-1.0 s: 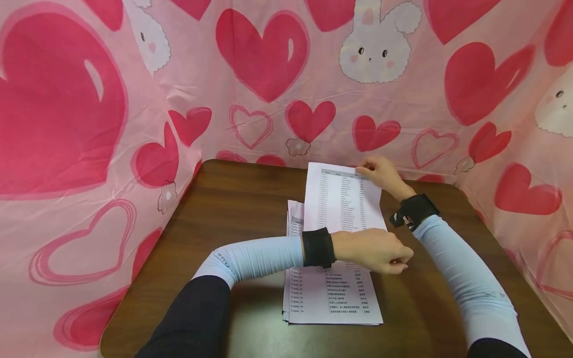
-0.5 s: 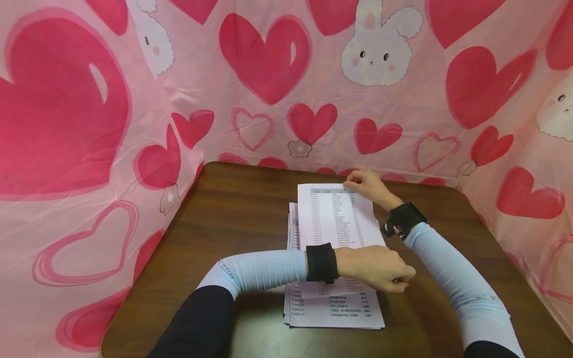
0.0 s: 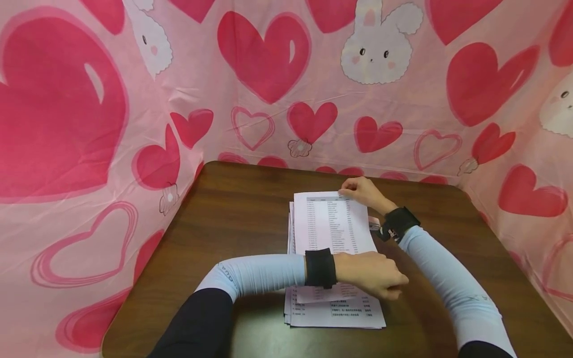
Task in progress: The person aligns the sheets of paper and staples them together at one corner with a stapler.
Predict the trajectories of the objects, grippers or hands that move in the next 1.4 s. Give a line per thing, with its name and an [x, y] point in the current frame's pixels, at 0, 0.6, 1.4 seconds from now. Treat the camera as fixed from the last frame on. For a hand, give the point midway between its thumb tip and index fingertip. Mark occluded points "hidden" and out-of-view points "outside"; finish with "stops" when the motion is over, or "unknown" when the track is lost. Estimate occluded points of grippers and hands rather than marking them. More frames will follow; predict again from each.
printed paper sheet: [334, 242] [332, 252] [332, 258]
left hand: [394, 293] [386, 309] [385, 311]

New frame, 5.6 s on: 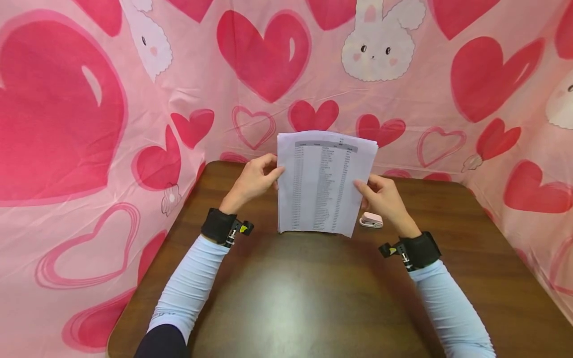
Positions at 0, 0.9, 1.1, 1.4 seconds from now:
left hand: [281, 169] [282, 158] [281, 157] [279, 154]

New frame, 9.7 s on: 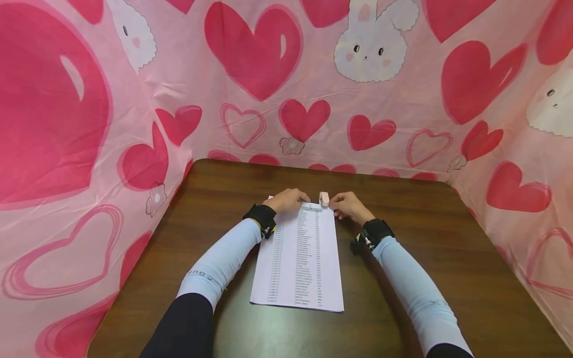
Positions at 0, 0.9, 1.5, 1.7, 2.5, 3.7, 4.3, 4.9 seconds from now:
left hand: [303, 203] [321, 198] [321, 201] [321, 202] [321, 204] [320, 201] [320, 204] [326, 191]
right hand: [326, 205] [321, 196] [326, 196] [328, 202] [325, 201] [321, 200] [323, 202] [335, 187]

